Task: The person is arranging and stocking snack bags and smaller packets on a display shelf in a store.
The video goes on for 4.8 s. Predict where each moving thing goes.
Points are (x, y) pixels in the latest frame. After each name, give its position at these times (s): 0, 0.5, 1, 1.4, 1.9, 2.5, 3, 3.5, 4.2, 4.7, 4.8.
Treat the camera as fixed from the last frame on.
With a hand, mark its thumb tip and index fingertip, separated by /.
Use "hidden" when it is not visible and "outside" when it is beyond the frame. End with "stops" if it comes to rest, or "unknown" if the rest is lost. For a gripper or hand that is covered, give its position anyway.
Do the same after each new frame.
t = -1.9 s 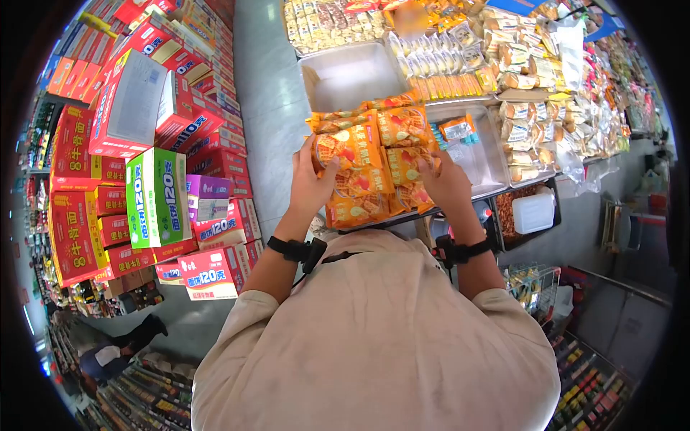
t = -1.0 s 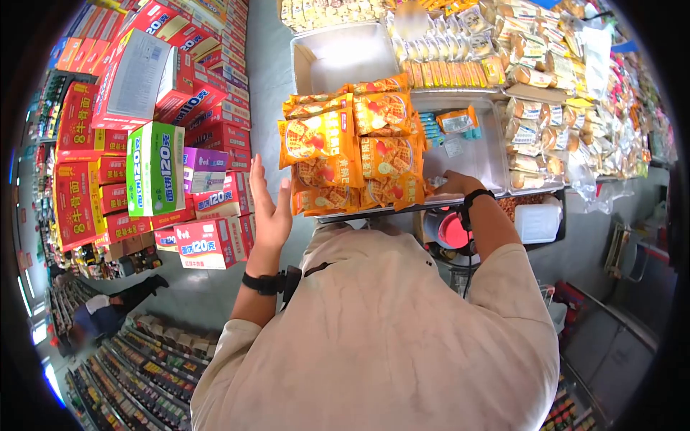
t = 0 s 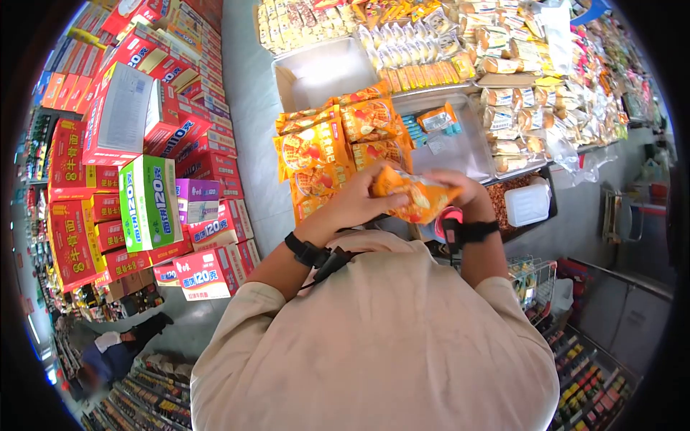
orange snack bag: (415, 196) (379, 147) (381, 135) stops
orange snack bag: (437, 119) (437, 119) (437, 119) (435, 117) (439, 116) (357, 149) (319, 154) (328, 204) (279, 200) (236, 161) (240, 139)
left hand: (398, 188)/(396, 165) (364, 141)/(341, 122) (379, 163)/(379, 132) (364, 191)/(374, 169) (302, 209)/(307, 204) (339, 135)/(332, 119) (297, 164)/(303, 133) (305, 214)/(317, 188) (279, 214)/(297, 196) (236, 146)/(258, 138) (246, 132)/(267, 127)
right hand: (428, 161)/(405, 173) (407, 127)/(400, 133) (399, 121)/(407, 114) (445, 118)/(459, 113) (452, 113)/(456, 109) (367, 189)/(377, 172) (350, 169)/(354, 166) (362, 205)/(357, 194) (286, 206)/(292, 180) (298, 222)/(302, 215) (311, 218)/(313, 212)

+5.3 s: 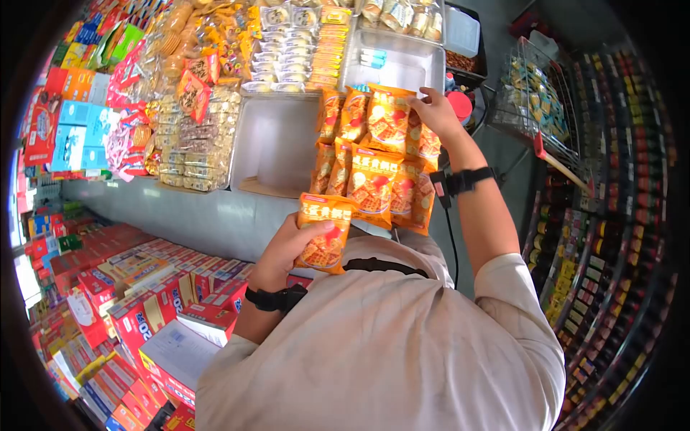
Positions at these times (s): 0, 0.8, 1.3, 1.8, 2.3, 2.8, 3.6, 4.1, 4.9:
orange snack bag: (388, 119) (441, 118) (409, 157) (411, 157) (407, 154) (414, 144) (405, 144) (404, 147) (420, 142)
orange snack bag: (323, 233) (341, 222) (327, 184) (330, 156) (348, 164) (335, 141) (332, 157) (331, 157) (393, 149)
left hand: (335, 221)/(336, 212) (354, 214)/(354, 195) (342, 175)/(342, 165) (347, 140)/(351, 137) (365, 141)/(367, 138) (346, 115)/(349, 116) (347, 127)/(347, 128) (341, 124)/(343, 128) (383, 109)/(366, 92)
right hand: (410, 95)/(413, 97) (461, 95)/(453, 101) (423, 121)/(424, 125) (416, 140)/(431, 139) (411, 139)/(424, 140) (422, 133)/(432, 138) (420, 140)/(427, 138) (383, 159)/(398, 117) (404, 163)/(409, 149)

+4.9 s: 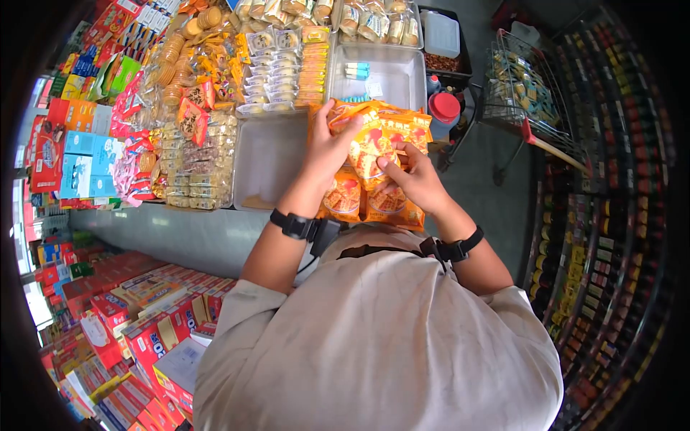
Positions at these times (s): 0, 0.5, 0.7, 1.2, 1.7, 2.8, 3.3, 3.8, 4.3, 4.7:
orange snack bag: (372, 149) (364, 138) (359, 141) (369, 137) stops
left hand: (352, 112)/(338, 100) (376, 134)/(370, 104) (373, 147)/(380, 123) (321, 119)/(314, 100) (317, 116)/(308, 103) (367, 103)/(371, 106) (365, 105)/(375, 110) (296, 100)/(304, 94) (309, 167)/(313, 158) (285, 170)/(288, 163)
right hand: (378, 158)/(385, 146) (385, 150)/(409, 122) (381, 146)/(390, 115) (431, 134)/(437, 115) (415, 123)/(429, 112) unknown

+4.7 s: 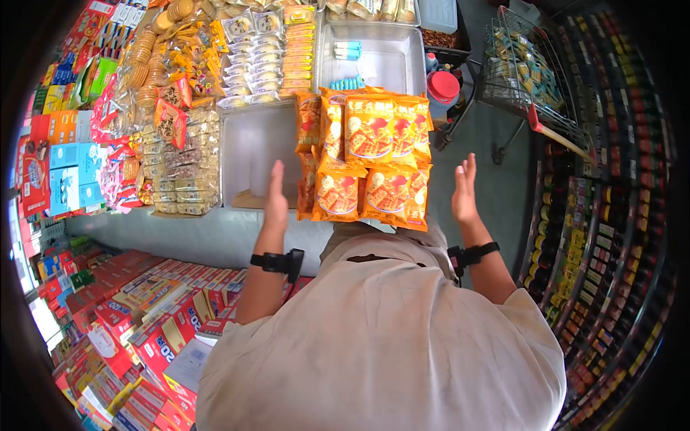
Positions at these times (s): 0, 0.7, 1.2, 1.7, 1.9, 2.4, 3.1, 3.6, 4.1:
orange snack bag: (370, 131) (370, 131) (370, 131) (370, 131) (366, 131) (370, 133) (370, 141) (368, 145) (373, 146)
left hand: (274, 171)/(277, 160) (359, 284)/(360, 277) (362, 242)/(343, 235) (362, 183)/(337, 186) (328, 163)/(312, 158) (326, 152)/(322, 152) (324, 164)/(319, 160) (380, 219)/(346, 237) (397, 188)/(363, 192)
right hand: (463, 165)/(473, 152) (484, 163)/(479, 149) (406, 106)/(392, 83) (387, 89)/(373, 78) (399, 96)/(390, 91) (395, 100)/(388, 102) (398, 111)/(392, 114) (396, 105)/(376, 84) (387, 111)/(368, 103)

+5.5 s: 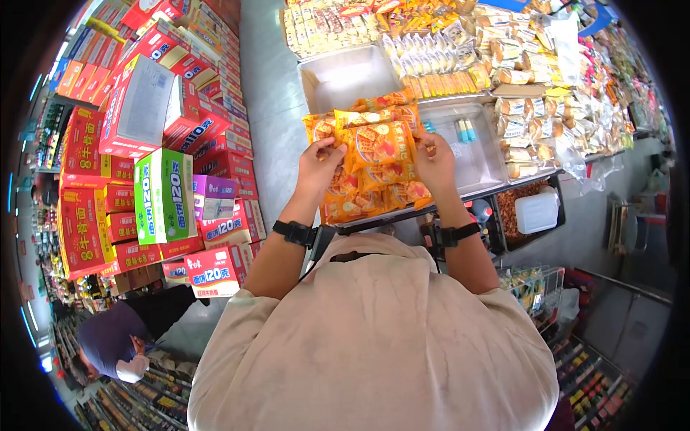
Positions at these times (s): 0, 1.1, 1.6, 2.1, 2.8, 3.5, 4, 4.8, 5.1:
metal shopping cart with red handle: (530, 295) (530, 295) (512, 303) (523, 312) (524, 295) stops
left hand: (340, 146)/(333, 141) (359, 211)/(360, 208) (359, 244)/(363, 241) (364, 253)/(363, 249) (326, 277)/(325, 273) (313, 279)/(313, 276) (301, 274)/(304, 274) (308, 270)/(310, 269) (312, 281)/(314, 278)
right hand: (423, 143)/(422, 136) (445, 314)/(467, 315) (457, 313)/(463, 318) (457, 320)/(459, 321) (450, 174)/(440, 166) (448, 164)/(437, 158) (430, 141)/(418, 135) (437, 159)/(421, 155) (436, 168)/(422, 163)

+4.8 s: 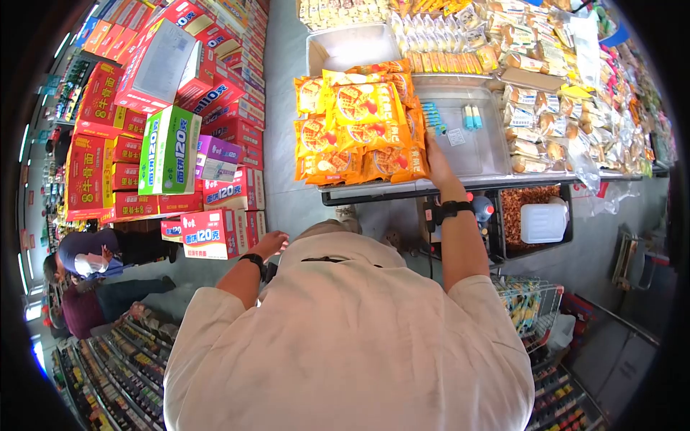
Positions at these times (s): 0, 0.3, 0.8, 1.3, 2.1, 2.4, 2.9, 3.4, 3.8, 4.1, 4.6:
left hand: (286, 233)/(289, 234) (288, 245)/(291, 244) (278, 261)/(281, 260) (260, 265)/(264, 265) (239, 231)/(244, 233) (240, 174)/(245, 176) (145, 4)/(145, 4) outside outside outside (150, 97)/(148, 81)
right hand: (431, 133)/(416, 128) (429, 141)/(416, 137) (452, 189)/(446, 182) (326, 272)/(333, 272) (346, 294)/(354, 297) (362, 280)/(368, 287) (320, 278)/(321, 288) (211, 222)/(207, 231) (199, 199)/(195, 205) (223, 193)/(220, 198) (288, 263)/(285, 263)

